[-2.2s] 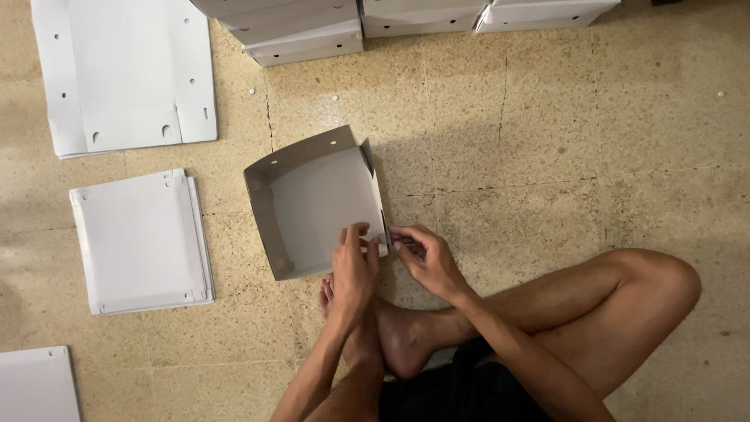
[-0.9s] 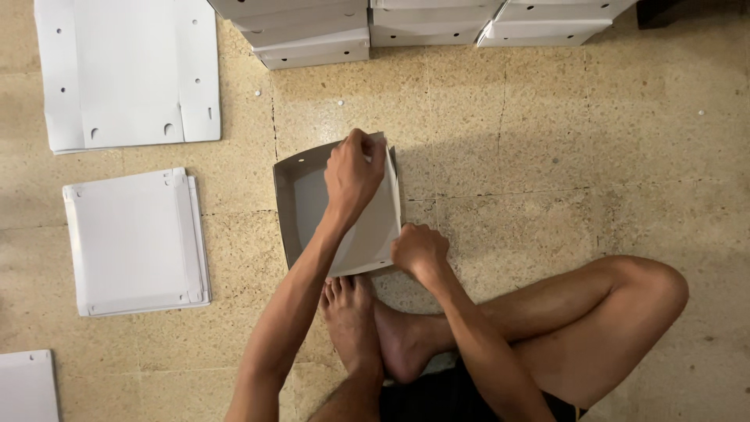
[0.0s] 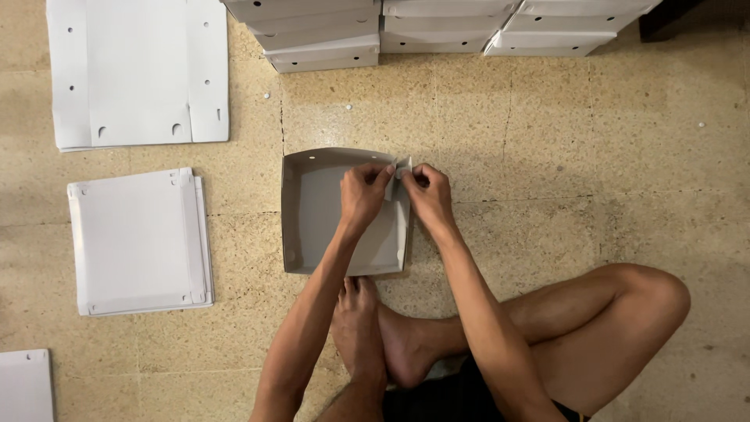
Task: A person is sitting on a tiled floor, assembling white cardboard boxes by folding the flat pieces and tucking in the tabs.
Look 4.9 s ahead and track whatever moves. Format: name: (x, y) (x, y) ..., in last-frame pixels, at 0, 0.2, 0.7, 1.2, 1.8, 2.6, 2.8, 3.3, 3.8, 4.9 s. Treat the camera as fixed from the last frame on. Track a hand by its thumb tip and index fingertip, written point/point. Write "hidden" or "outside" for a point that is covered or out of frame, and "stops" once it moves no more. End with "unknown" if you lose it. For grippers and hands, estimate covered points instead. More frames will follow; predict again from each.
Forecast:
left hand: (392, 169)/(392, 172) (389, 168)/(389, 175) (389, 172)/(389, 178) (389, 174)/(388, 183) (395, 177)/(394, 179) (390, 176)/(387, 170) (389, 176)/(391, 178) (393, 179)/(387, 174) (284, 172)/(261, 146) (290, 193)/(285, 188)
right hand: (401, 173)/(403, 184) (399, 169)/(404, 180) (392, 173)/(399, 180) (393, 175)/(396, 182) (390, 177)/(394, 186) (401, 179)/(393, 180) (399, 176)/(392, 175) (387, 177)/(393, 174) (391, 164)/(385, 146) (372, 156)/(371, 166)

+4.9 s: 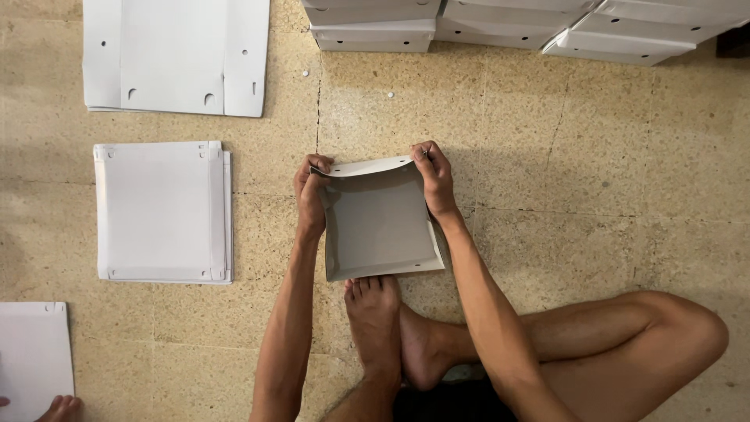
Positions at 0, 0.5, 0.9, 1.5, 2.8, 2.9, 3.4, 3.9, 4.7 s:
deep cardboard box base: (377, 220) (377, 221) (377, 222) (377, 222) (375, 219) (376, 214) (382, 211) (383, 185) (393, 187)
left hand: (328, 181)/(323, 175) (329, 182)/(323, 177) (329, 183)/(324, 177) (329, 182)/(323, 177) (329, 177)/(327, 169) (323, 173)/(315, 154) (346, 275)/(333, 232) (315, 247)/(299, 205) (219, 163)/(205, 147)
right hand: (416, 150)/(414, 160) (420, 149)/(416, 163) (418, 151)/(417, 165) (418, 153)/(418, 167) (422, 147)/(413, 155) (433, 146)/(418, 136) (408, 270)/(427, 211) (413, 249)/(447, 198) (445, 229)/(465, 183)

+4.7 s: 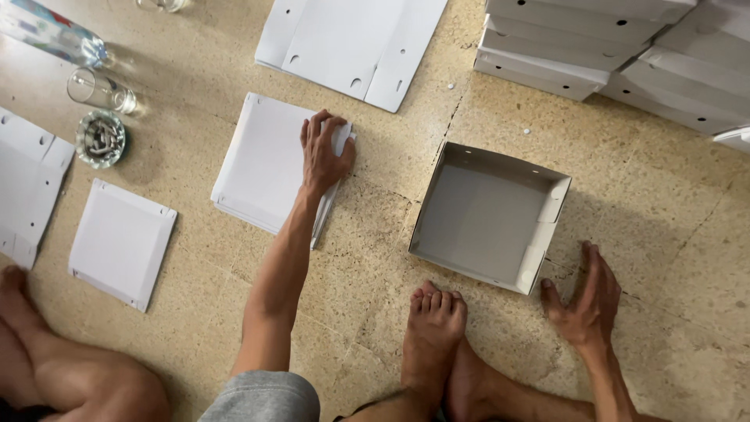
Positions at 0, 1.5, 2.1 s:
shallow cardboard box lid: (281, 166) (147, 151) (383, 178)
left hand: (350, 141)/(345, 123) (72, 139)/(81, 153) (250, 149)/(268, 172)
right hand: (547, 281)/(589, 244) (559, 285)/(594, 249) (634, 297)/(667, 260)

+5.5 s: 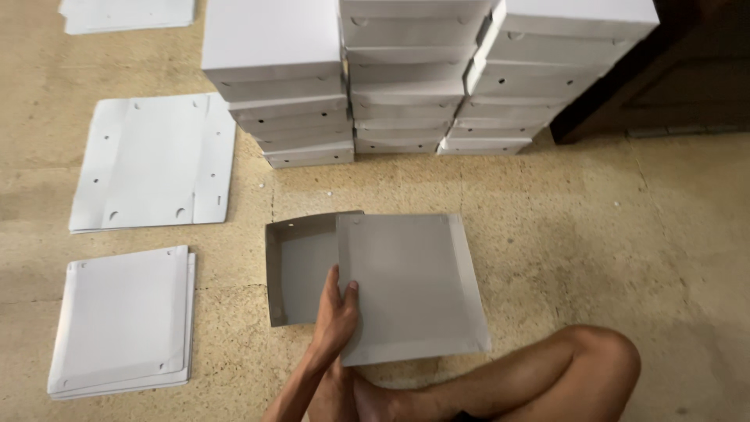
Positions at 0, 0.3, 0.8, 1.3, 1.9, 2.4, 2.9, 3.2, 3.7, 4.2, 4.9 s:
deep cardboard box base: (305, 267) (305, 267) (305, 267) (305, 267) (305, 267) (305, 267) (305, 267) (305, 267) (305, 267) (328, 265) (264, 225)
shallow cardboard box lid: (410, 287) (428, 283) (433, 283) (432, 283) (436, 291) (438, 303) (432, 328) (431, 326) (442, 324) (469, 286) (399, 256)
left hand: (352, 282)/(340, 267) (362, 282)/(352, 257) (390, 274)/(379, 246) (389, 274)/(391, 270) (383, 253)/(383, 218) (378, 255)/(385, 247) (362, 259)/(373, 256) (363, 257)/(374, 259) (371, 266)/(382, 259) (366, 312)/(364, 310) (438, 315)/(430, 293)
right hand: (581, 293)/(639, 255) (506, 257)/(499, 261) (479, 260)/(464, 253) (472, 261)/(464, 258) (490, 250)/(489, 233) (491, 255)/(492, 226) (484, 264)/(483, 258) (479, 263)/(477, 260) (485, 263)/(481, 257) (529, 258)/(531, 252) (458, 282)/(461, 284)

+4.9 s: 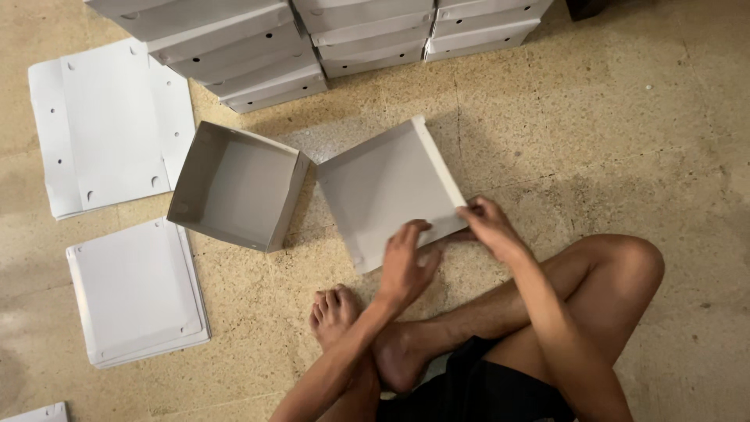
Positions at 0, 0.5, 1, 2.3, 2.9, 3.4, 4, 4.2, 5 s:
shallow cardboard box lid: (389, 193) (371, 196) (358, 189) (352, 185) (440, 180) (446, 183) (448, 183) (447, 182) (436, 173)
left hand: (437, 250)/(427, 229) (428, 236)/(423, 242) (413, 234)/(412, 234) (408, 236)/(407, 232) (404, 253)/(408, 250) (393, 244)/(394, 233) (399, 245)/(395, 223) (422, 248)/(419, 227) (467, 236)/(474, 234)
right hand: (457, 212)/(462, 212) (434, 227)/(434, 236) (417, 230)/(416, 235) (416, 227)/(416, 246) (417, 257)/(412, 245) (401, 242)/(405, 244) (409, 246)/(405, 238) (468, 227)/(463, 214) (500, 227)/(496, 219)

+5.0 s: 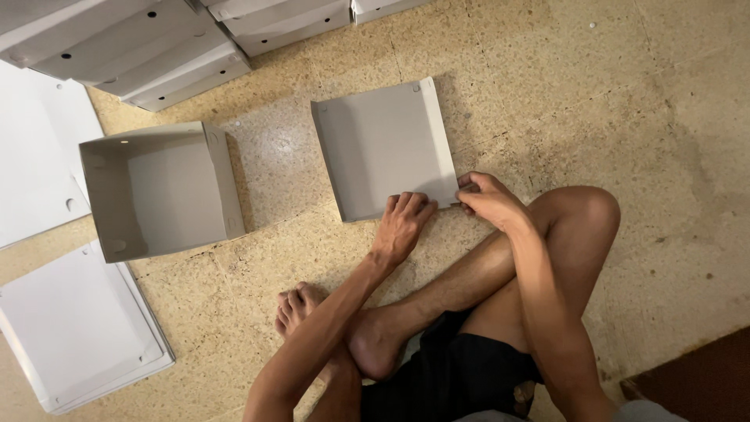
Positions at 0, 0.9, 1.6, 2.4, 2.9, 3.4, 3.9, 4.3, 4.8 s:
shallow cardboard box lid: (384, 150) (348, 224) (323, 224) (316, 221) (313, 221) (311, 221) (313, 209) (342, 189) (333, 198)
left hand: (425, 213)/(433, 210) (410, 198)/(412, 197) (384, 192)/(387, 192) (377, 193)/(378, 189) (378, 194)/(379, 191) (378, 200)/(382, 195) (388, 196)/(391, 195) (417, 214)/(417, 213) (404, 223)/(405, 225)
right hand: (458, 198)/(453, 190) (411, 189)/(415, 178) (392, 200)/(394, 193) (381, 187)/(380, 186) (379, 189)/(379, 189) (380, 186)/(376, 196) (400, 185)/(396, 186) (423, 218)/(407, 197) (412, 221)/(412, 218)

